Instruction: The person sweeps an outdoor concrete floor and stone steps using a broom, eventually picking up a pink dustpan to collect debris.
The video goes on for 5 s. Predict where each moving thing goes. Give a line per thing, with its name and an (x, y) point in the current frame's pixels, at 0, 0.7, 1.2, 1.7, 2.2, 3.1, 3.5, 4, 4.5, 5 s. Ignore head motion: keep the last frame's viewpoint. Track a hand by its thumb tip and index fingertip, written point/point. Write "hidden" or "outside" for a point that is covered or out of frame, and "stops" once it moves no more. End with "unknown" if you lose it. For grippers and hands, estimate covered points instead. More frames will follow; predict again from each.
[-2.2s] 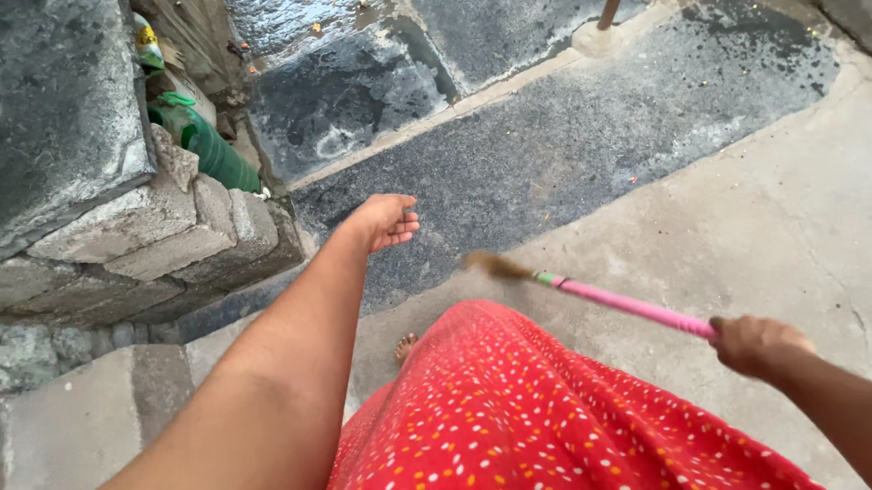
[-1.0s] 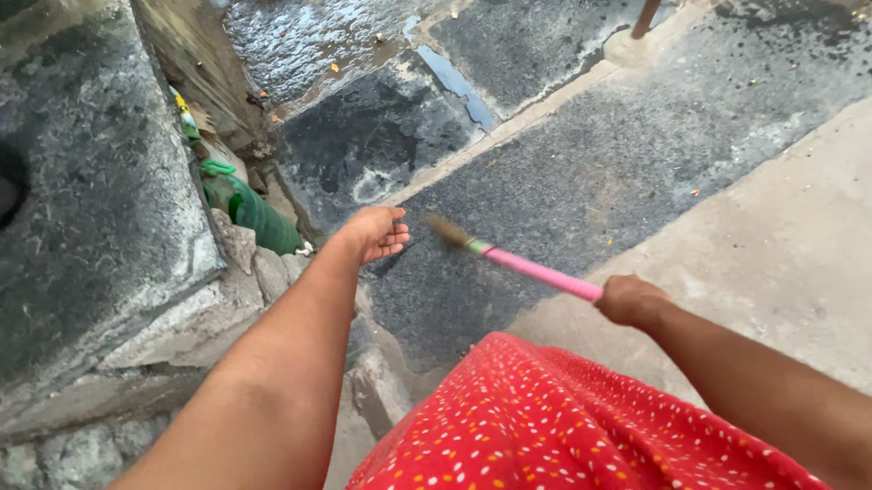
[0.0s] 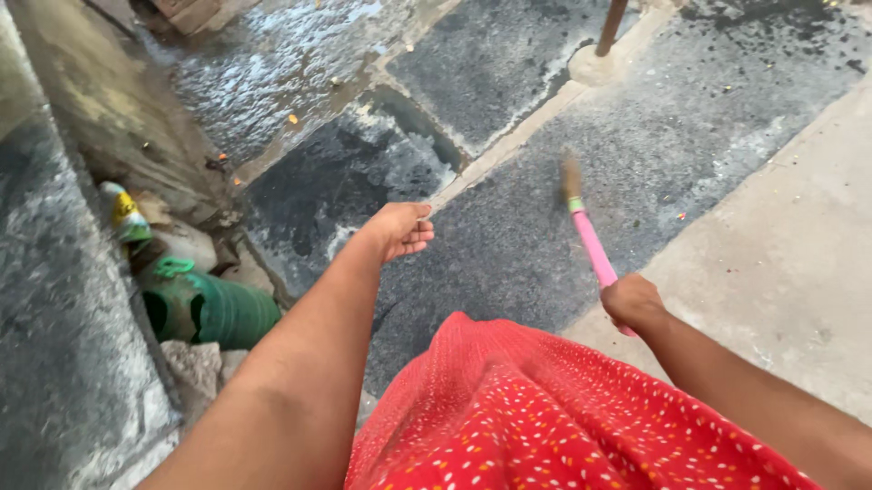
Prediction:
grass broom with pink handle: (587, 234) (602, 231) (585, 292) (627, 240) (740, 305) (777, 301) (670, 352) (717, 314) (754, 395) (676, 436)
left hand: (426, 209)/(431, 213) (418, 201)/(421, 206) (493, 188)/(495, 193) (515, 175)/(512, 179) (570, 200)/(555, 191) (572, 203)/(558, 196) (571, 201)/(558, 192) (530, 216)/(527, 220) (621, 259)/(594, 235) (565, 283)/(555, 282)
right hand: (606, 288)/(614, 305) (638, 292)/(645, 309) (672, 376)/(679, 379) (699, 358)/(699, 359) (809, 402)/(809, 403) (809, 405)/(819, 412) (798, 455)/(801, 440) (805, 442)/(812, 433) outside outside

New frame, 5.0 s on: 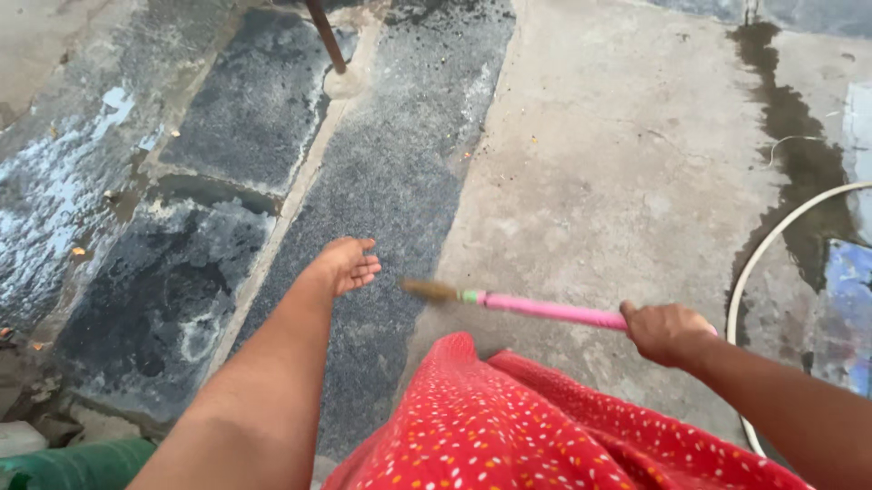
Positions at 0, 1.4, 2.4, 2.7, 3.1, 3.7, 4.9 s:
grass broom with pink handle: (518, 305) (508, 249) outside outside outside outside outside
left hand: (371, 242)/(371, 248) (357, 268)/(358, 270) outside outside outside outside outside
right hand: (633, 331)/(637, 320) (607, 307)/(622, 304) outside outside outside outside outside

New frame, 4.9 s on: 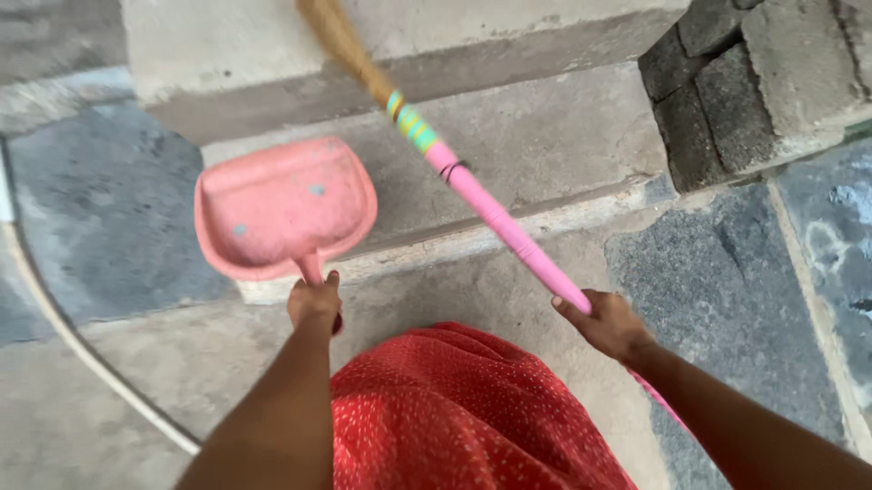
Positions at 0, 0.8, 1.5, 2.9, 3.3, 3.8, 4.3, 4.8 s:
grass broom with pink handle: (484, 204) outside outside outside outside outside outside outside
pink plastic dustpan: (287, 210) (298, 151) outside outside outside outside outside outside
left hand: (335, 273)/(321, 292) (307, 389)/(258, 381) outside outside outside outside outside outside
right hand: (556, 305)/(571, 317) outside outside outside outside outside outside outside

